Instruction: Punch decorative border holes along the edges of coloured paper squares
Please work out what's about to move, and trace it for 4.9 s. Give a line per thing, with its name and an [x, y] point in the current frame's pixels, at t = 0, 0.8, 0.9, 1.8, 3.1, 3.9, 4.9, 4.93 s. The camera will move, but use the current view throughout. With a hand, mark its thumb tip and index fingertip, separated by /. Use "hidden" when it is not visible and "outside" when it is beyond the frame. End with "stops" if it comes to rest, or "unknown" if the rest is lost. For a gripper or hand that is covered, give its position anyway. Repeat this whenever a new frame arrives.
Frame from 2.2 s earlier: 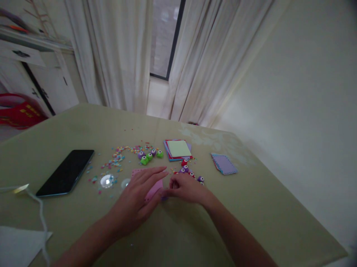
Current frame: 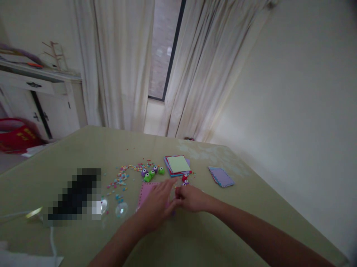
pink paper square: [152, 199] [151, 210] [148, 211] [146, 206] [147, 202] stops
purple craft punch: [172, 211] hidden hidden [185, 193] stops
green craft punch: [152, 174] hidden hidden [164, 201] [162, 206] stops
left hand: [177, 201]/[180, 182] [146, 225]/[161, 207] [149, 225]/[160, 205] [151, 215]/[153, 198] [151, 215]/[155, 194] [150, 216]/[154, 195] [157, 217]/[162, 199] [157, 216]/[162, 198]
right hand: [171, 199]/[176, 195] [154, 184]/[150, 176] [146, 181]/[143, 173] [164, 207]/[161, 197] [167, 212]/[159, 203] [167, 212]/[159, 204] [161, 206]/[168, 202] [161, 206]/[169, 201]

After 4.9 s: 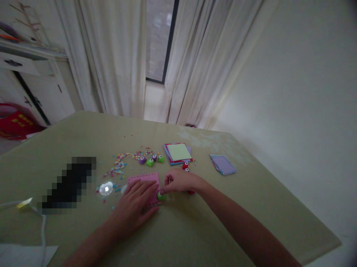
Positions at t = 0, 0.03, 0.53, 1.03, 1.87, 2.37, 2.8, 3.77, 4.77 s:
green craft punch: [161, 196] [161, 196] [161, 197] hidden hidden hidden hidden hidden [181, 183]
green craft punch: [150, 162] [150, 162] [150, 162] [150, 162] [150, 162] [150, 162] [150, 162] [167, 181] [162, 186]
left hand: [156, 204]/[160, 188] [156, 204]/[160, 187] [167, 201]/[165, 174] [181, 181]/[182, 159] [182, 179]/[183, 168] [171, 191]/[173, 170] [148, 193]/[151, 180] [148, 202]/[150, 183] [147, 201]/[151, 184]

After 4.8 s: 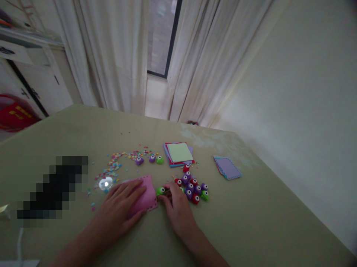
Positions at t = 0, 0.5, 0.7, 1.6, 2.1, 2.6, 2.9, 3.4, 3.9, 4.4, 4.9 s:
green craft punch: [161, 192] [163, 191] [161, 191] [160, 193] [158, 196] [158, 196] stops
left hand: [143, 207]/[148, 188] [144, 207]/[147, 187] [144, 207]/[148, 187] [144, 206]/[148, 184] [144, 209]/[151, 187] [146, 210]/[151, 187] [146, 208]/[149, 183] [146, 209]/[150, 186] [145, 209]/[150, 185] [146, 208]/[150, 185] [152, 210]/[155, 187]
right hand: [162, 197]/[161, 190] [163, 196]/[162, 189] [161, 195]/[161, 189] [160, 199]/[159, 190] [162, 200]/[156, 191] [162, 201]/[156, 193] [165, 196]/[161, 185] [163, 200]/[155, 194] [160, 198]/[157, 189] [158, 200]/[155, 193] [159, 196]/[165, 196]

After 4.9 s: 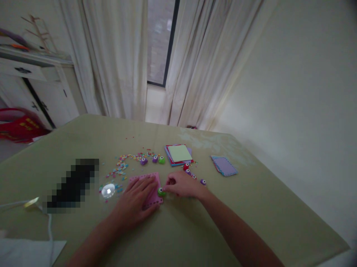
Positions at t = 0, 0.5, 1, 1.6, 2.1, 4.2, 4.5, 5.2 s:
green craft punch: [162, 193] [162, 192] [161, 192] [161, 192] [161, 192] [163, 195] [167, 191] [177, 181]
left hand: [157, 204]/[159, 183] [158, 205]/[160, 185] [159, 204]/[161, 185] [160, 202]/[161, 186] [160, 203]/[162, 186] [165, 184]/[164, 177] [160, 188]/[159, 177] [156, 204]/[154, 180]
right hand: [162, 190]/[168, 190] [161, 191]/[169, 187] [161, 193]/[170, 186] [161, 194]/[170, 183] [162, 193]/[171, 184] [151, 179]/[153, 173] unknown

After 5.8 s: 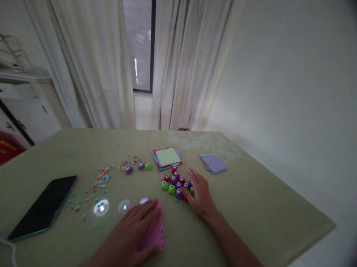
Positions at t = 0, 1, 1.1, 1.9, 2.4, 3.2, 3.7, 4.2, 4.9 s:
pink paper square: [146, 225] [144, 213] [139, 209] [135, 202] [136, 202] [136, 204] stops
green craft punch: [148, 167] [148, 167] [149, 169] [158, 188] [154, 191] [153, 197] stops
left hand: [154, 244]/[160, 206] [152, 220]/[153, 206] [149, 219]/[149, 201] [142, 207]/[142, 192] [142, 209]/[142, 192] [142, 214]/[143, 191] [143, 215]/[143, 190] stops
right hand: [181, 187]/[183, 172] [155, 170]/[154, 165] [148, 167]/[147, 164] [158, 194]/[155, 185] [154, 198]/[152, 189] [154, 203]/[151, 193] stops

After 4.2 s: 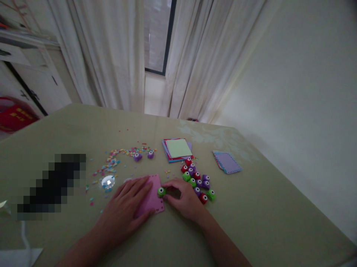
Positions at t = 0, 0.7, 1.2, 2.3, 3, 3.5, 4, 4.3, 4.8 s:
green craft punch: [161, 192] [161, 193] [162, 193] [162, 194] hidden hidden [161, 195] [168, 184] [179, 167]
purple craft punch: [151, 154] [151, 154] [151, 154] [151, 154] [151, 154] [151, 154] [151, 154] [151, 154] [164, 172]
left hand: [152, 207]/[154, 182] [152, 208]/[155, 182] [152, 206]/[153, 182] [153, 204]/[154, 182] [175, 159]/[180, 156] [173, 162]/[183, 166] [157, 178]/[163, 170] [147, 199]/[151, 183] [148, 208]/[151, 184]
right hand: [164, 196]/[160, 188] [162, 196]/[160, 188] [161, 195]/[161, 187] [155, 197]/[165, 188] unknown

